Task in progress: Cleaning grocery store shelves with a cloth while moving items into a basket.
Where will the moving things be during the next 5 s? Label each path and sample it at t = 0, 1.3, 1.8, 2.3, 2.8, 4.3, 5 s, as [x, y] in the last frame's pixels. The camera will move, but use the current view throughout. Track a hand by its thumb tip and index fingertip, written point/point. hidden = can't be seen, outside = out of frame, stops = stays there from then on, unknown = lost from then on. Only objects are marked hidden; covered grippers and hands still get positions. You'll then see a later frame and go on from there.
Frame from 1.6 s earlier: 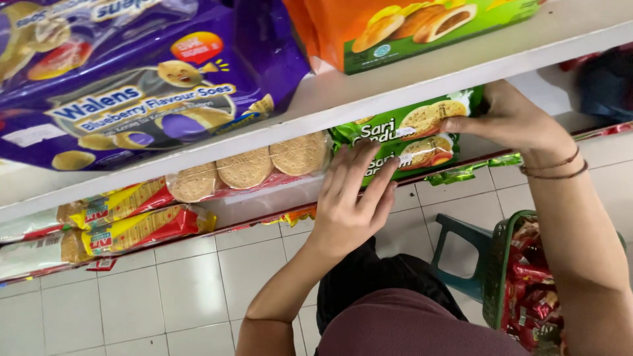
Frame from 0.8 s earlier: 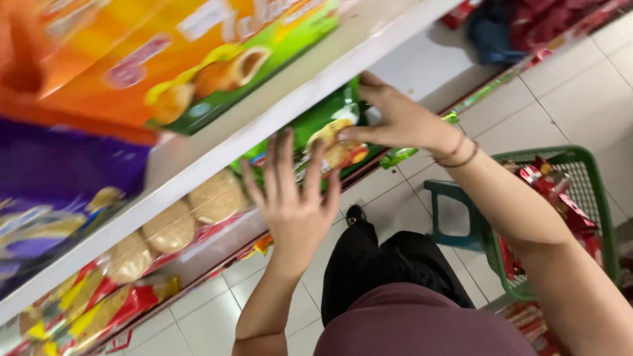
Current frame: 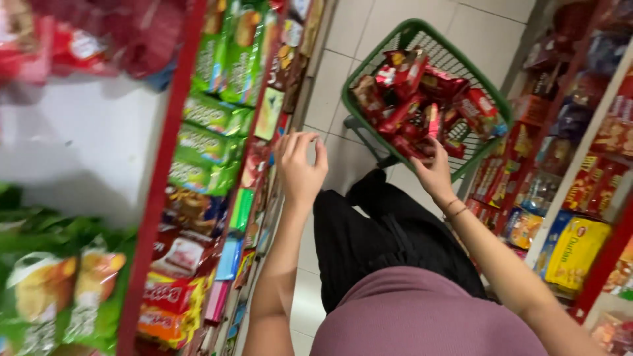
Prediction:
green plastic shopping basket: [425, 102] [426, 58] [425, 57] [428, 47] [396, 36] stops
red and blue Good Time cookie pack: [481, 112] [481, 112] [481, 112] [482, 15] [475, 17] [445, 51] [445, 51]
shiny red and pink biscuit pack: [432, 123] [432, 123] [432, 123] [432, 123] [432, 123] [432, 97] [427, 74]
red and brown Good Time cookie pack: [410, 74] [410, 74] [410, 74] [410, 74] [410, 74] [380, 47] [398, 75]
left hand: [319, 140]/[316, 136] [396, 96]/[389, 98] [394, 101]/[385, 100] [395, 98]/[384, 101] [404, 79]/[392, 66] [398, 33]/[376, 17] [407, 68]/[413, 48]
right hand: [412, 157]/[429, 134] [439, 119]/[438, 121] [427, 135]/[438, 133] [454, 83]/[471, 67] [456, 71]/[479, 55] [435, 90]/[448, 76] [426, 88]/[436, 63]

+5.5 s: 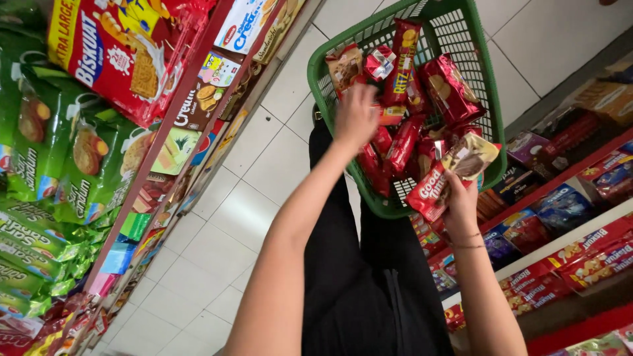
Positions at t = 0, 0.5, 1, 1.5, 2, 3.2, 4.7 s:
red and brown Good Time cookie pack: [453, 176] [457, 167] [432, 149] hidden hidden hidden hidden
red and blue Good Time cookie pack: [386, 115] [370, 105] [355, 111] [390, 173] [334, 228] [235, 269] [139, 313]
left hand: [377, 108]/[374, 88] [361, 127]/[355, 96] [319, 124]/[339, 137] [355, 194]/[380, 191] [92, 333]/[52, 310] outside outside
right hand: [448, 171]/[453, 160] [452, 164]/[470, 151] [425, 147]/[477, 117] [423, 165]/[411, 133] [354, 203]/[338, 174] [265, 245]/[270, 193] [195, 275]/[189, 192]

